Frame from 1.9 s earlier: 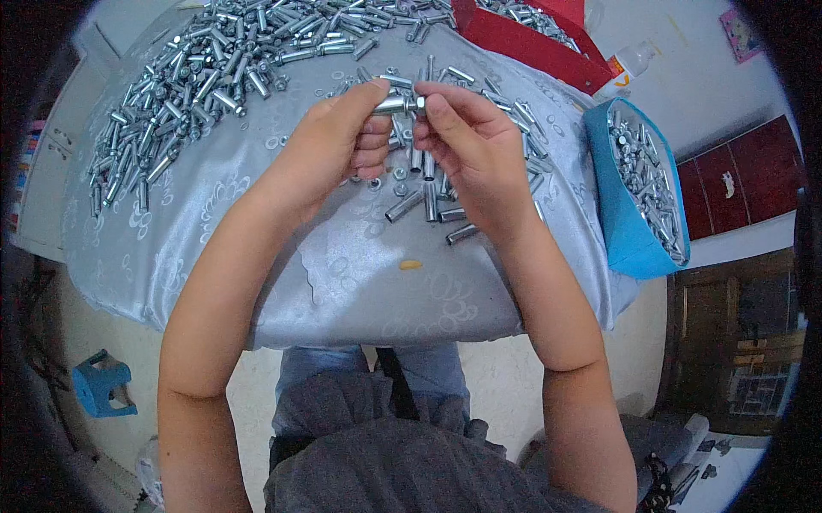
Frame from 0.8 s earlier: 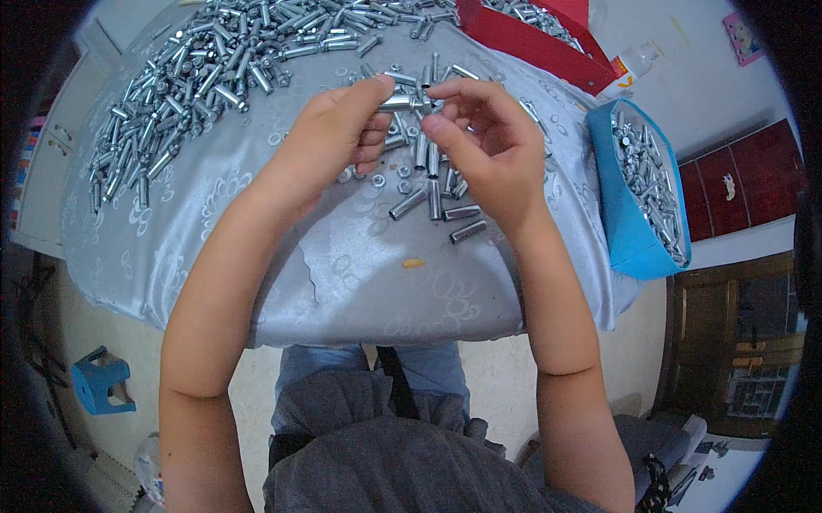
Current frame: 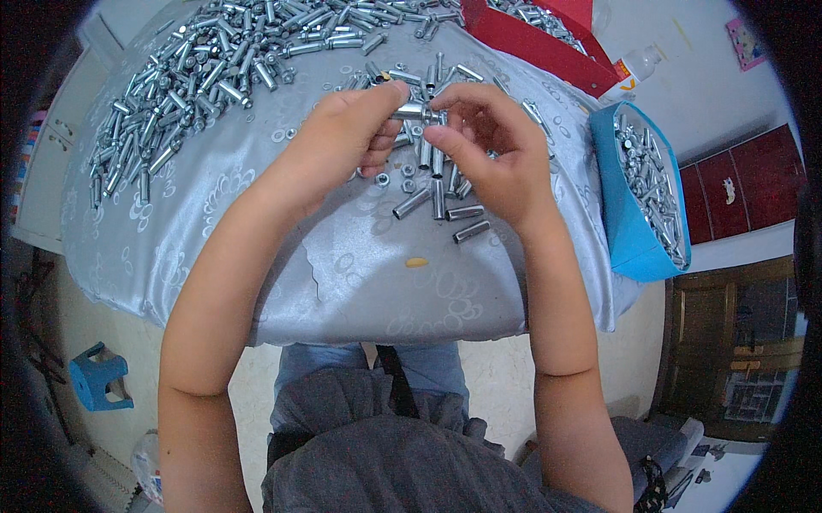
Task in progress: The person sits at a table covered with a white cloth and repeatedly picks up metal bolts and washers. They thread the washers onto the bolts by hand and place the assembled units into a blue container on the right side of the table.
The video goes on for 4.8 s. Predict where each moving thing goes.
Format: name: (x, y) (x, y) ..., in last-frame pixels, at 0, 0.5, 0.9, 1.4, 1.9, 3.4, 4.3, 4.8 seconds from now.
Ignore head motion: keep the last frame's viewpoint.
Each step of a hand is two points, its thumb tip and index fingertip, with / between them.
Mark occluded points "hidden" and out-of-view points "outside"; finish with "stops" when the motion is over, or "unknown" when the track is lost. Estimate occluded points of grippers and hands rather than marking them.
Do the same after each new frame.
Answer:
silver expansion bolt: (412, 113) (413, 115) (419, 121) (427, 127) hidden hidden hidden hidden
silver expansion bolt: hidden hidden hidden hidden hidden (451, 83) (427, 109) (351, 65)
left hand: (408, 81)/(384, 128) (408, 83)/(383, 132) (415, 90)/(390, 139) (428, 108)/(409, 153) (438, 234)/(424, 238) (392, 128)/(388, 107) (414, 139)/(409, 112) (375, 69)/(374, 81)
right hand: (432, 137)/(440, 109) (432, 135)/(448, 105) (428, 148)/(441, 117) (442, 131)/(437, 154) (497, 79)/(478, 113) (449, 100)/(453, 77) (429, 124)/(426, 106) (412, 139)/(415, 120)

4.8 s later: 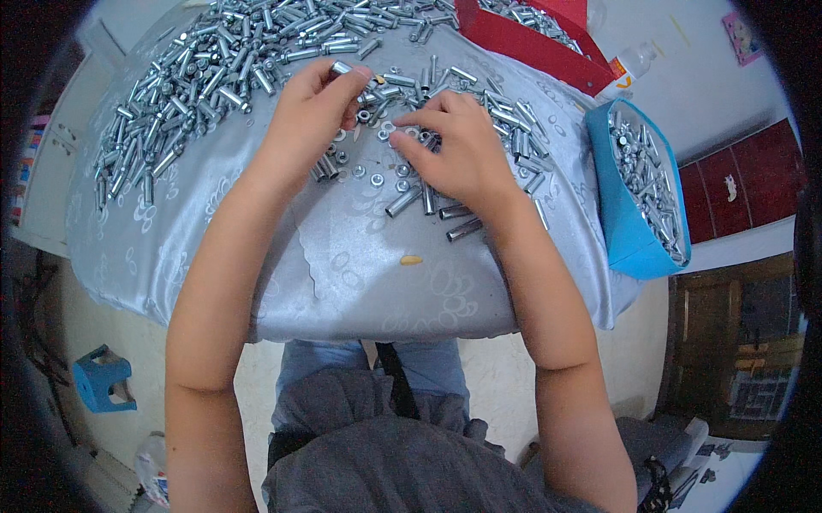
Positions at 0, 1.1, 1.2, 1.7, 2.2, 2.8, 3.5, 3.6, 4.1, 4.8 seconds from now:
silver expansion bolt: (344, 71) (362, 88) (369, 90) (388, 104) (392, 120) (391, 109) (403, 124) (403, 127) (372, 99) (397, 113)
left hand: (367, 73)/(367, 85) (360, 76)/(360, 91) (365, 78)/(365, 93) (372, 86)/(387, 99) (381, 97)/(390, 114) (374, 90)/(389, 108) (394, 80)/(419, 111) (398, 82)/(422, 114) (381, 81)/(391, 102) (396, 98)/(387, 120)
right hand: (406, 141)/(409, 122) (403, 134)/(405, 121) (407, 127)/(408, 114) (405, 128)/(404, 106) (410, 139)/(409, 114) (415, 127)/(418, 109) (438, 111)/(437, 101) (437, 113)/(436, 102) (422, 148)/(428, 133) (422, 123)/(421, 115)

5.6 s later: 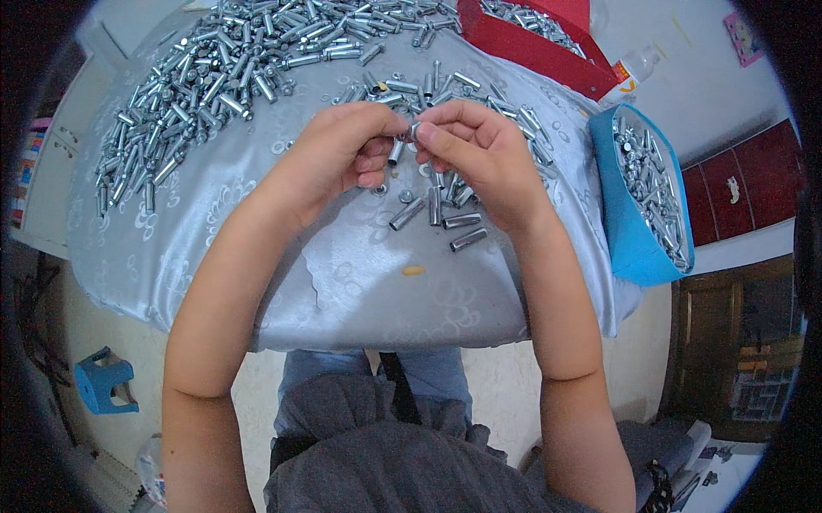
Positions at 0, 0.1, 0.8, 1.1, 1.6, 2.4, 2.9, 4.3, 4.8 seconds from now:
silver expansion bolt: (402, 133) (403, 138) (407, 155) (409, 111) (382, 118) (404, 123) (405, 126) (415, 144) (410, 142)
silver hex nut: (416, 131) (415, 136) (420, 154) (424, 110) (427, 120) (421, 125) (422, 130) (426, 147) (421, 143)
left hand: (402, 117)/(385, 135) (400, 122)/(383, 138) (404, 131)/(395, 145) (398, 95)/(406, 113) (408, 105)/(400, 119) (399, 102)/(386, 121) (398, 101)/(387, 122) (414, 119)/(399, 137) (411, 116)/(399, 138)
right hand: (425, 133)/(417, 127) (423, 138)/(414, 134) (430, 150)/(415, 130) (438, 115)/(422, 102) (425, 138)/(428, 114) (425, 136)/(425, 127) (426, 149)/(437, 119) (428, 159)/(444, 143) (422, 150)/(432, 146)

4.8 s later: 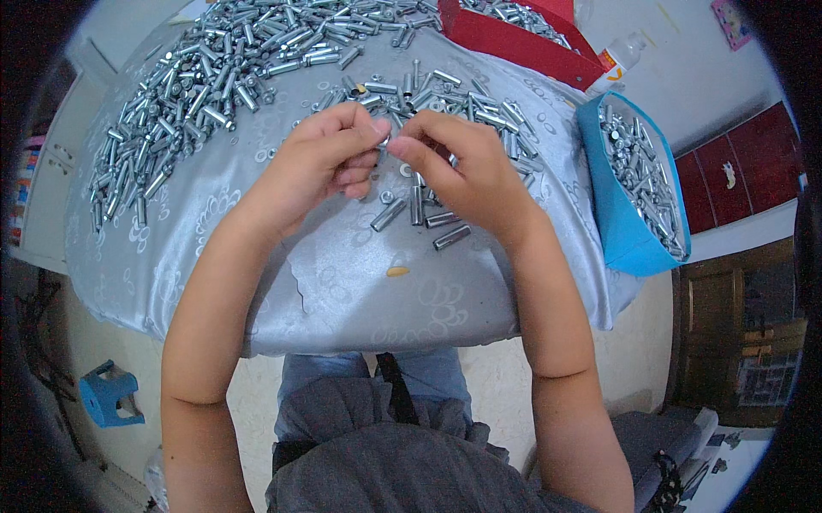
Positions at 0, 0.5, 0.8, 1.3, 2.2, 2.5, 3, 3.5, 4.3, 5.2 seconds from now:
silver expansion bolt: (384, 144) (381, 142) (385, 142) (379, 141) hidden hidden hidden hidden hidden (295, 99)
silver expansion bolt: (374, 149) (374, 149) (374, 149) (374, 149) (374, 149) (374, 149) (374, 149) (383, 158) (417, 101) (405, 102)
left hand: (384, 117)/(373, 140) (382, 115)/(375, 137) (378, 110)/(375, 134) (375, 113)/(373, 133) (405, 256)/(400, 239) (341, 126)/(347, 130) (291, 70)/(294, 66) (351, 136)/(346, 120) (366, 94)/(362, 113) (380, 109)/(367, 151)
right hand: (396, 151)/(408, 146) (382, 169)/(395, 180) (385, 156)/(393, 168) (391, 145)/(401, 148) (508, 63)/(498, 108) (519, 64)/(512, 102) (408, 139)/(405, 131) (395, 164)/(389, 147) (427, 102)/(426, 83) (417, 106)/(417, 86)

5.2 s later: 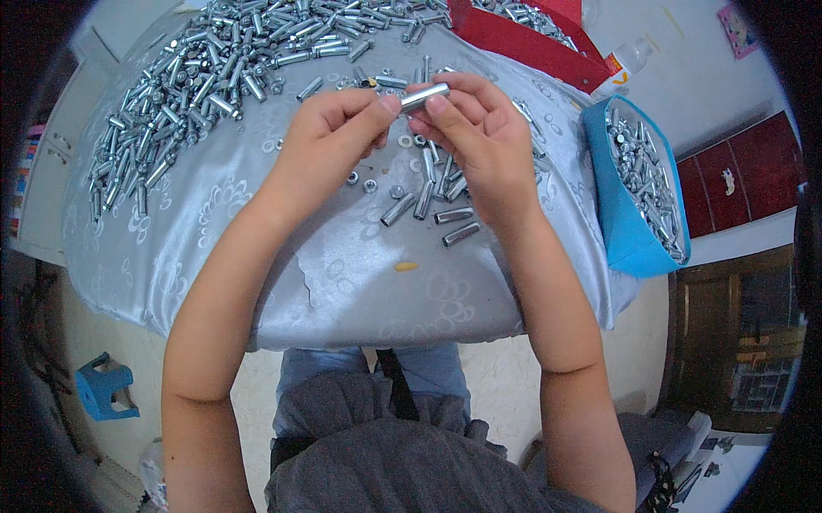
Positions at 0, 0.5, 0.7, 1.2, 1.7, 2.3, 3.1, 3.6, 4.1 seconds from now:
silver expansion bolt: (424, 96) (419, 101) (407, 108) (368, 136) (361, 119) (354, 100) (370, 130) (358, 132) (360, 145)
left hand: (396, 102)/(381, 144) (390, 96)/(382, 135) (386, 90)/(382, 129) (364, 71)/(380, 123) (406, 87)/(397, 123) (364, 82)/(368, 109) (387, 103)/(371, 124) (376, 107)/(359, 127) (373, 119)/(355, 140)

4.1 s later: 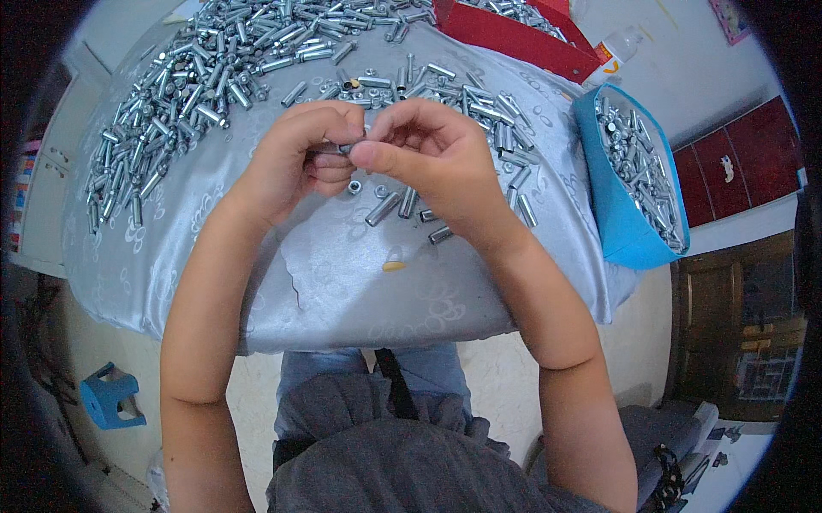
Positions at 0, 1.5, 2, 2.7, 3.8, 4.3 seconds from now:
silver expansion bolt: (334, 149) (289, 85) (320, 92) hidden (356, 128) (321, 96)
silver hex nut: hidden (381, 192) (381, 192) (381, 192) (381, 192) (379, 168)
left hand: (350, 121)/(334, 144) (297, 61)/(307, 82) (318, 69)/(329, 89) (345, 77)/(354, 99) (371, 99)/(363, 126) (331, 75)/(336, 101)
right hand: (368, 154)/(369, 138) (469, 105)/(469, 90) (396, 98)/(399, 89) (412, 99)/(422, 89) (372, 130)/(379, 114) (367, 192)/(361, 173)

